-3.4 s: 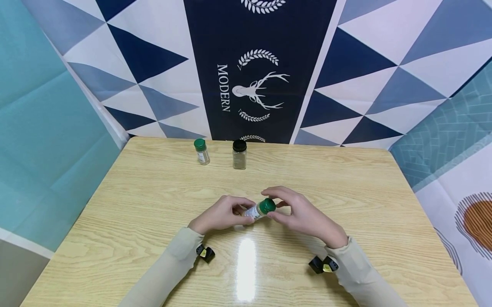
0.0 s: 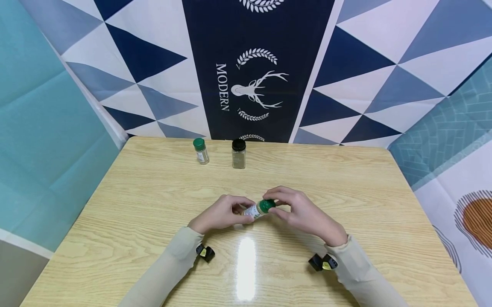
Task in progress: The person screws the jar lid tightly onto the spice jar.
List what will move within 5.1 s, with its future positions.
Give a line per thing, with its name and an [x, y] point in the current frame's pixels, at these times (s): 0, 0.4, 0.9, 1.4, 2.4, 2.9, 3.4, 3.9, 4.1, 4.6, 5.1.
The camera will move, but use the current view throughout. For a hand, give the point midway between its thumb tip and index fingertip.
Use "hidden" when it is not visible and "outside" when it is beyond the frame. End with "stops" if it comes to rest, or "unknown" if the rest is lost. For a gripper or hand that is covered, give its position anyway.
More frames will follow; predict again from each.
green-lidded spice jar: [257, 211] [257, 211] [257, 210] [257, 210] [253, 208] [252, 206] [257, 201] [260, 190] [261, 185] [265, 172] [269, 163]
green jar lid: [267, 206] [268, 205] [267, 205] [264, 203] [253, 201] [252, 199] [257, 193] [260, 182] [261, 177] [265, 164] [269, 155]
left hand: [263, 213] [264, 213] [264, 213] [264, 213] [260, 212] [256, 208] [260, 203] [263, 193] [265, 188] [269, 175] [271, 168]
right hand: [274, 205] [274, 205] [273, 203] [271, 202] [270, 205] [269, 211] [269, 203] [271, 193] [272, 188] [275, 175] [281, 166]

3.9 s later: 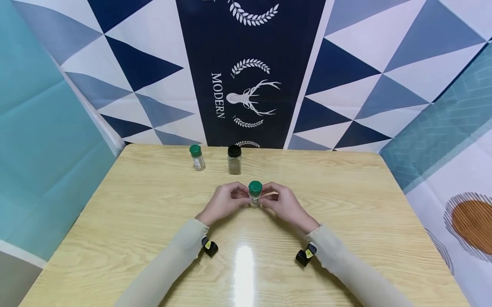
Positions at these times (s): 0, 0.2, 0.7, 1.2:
green-lidded spice jar: [255, 194] [256, 189] [260, 177] [264, 168]
green jar lid: [255, 187] [256, 181] [260, 169] [264, 160]
left hand: [258, 197] [260, 192] [264, 179] [266, 173]
right hand: [266, 197] [267, 192] [270, 180] [275, 170]

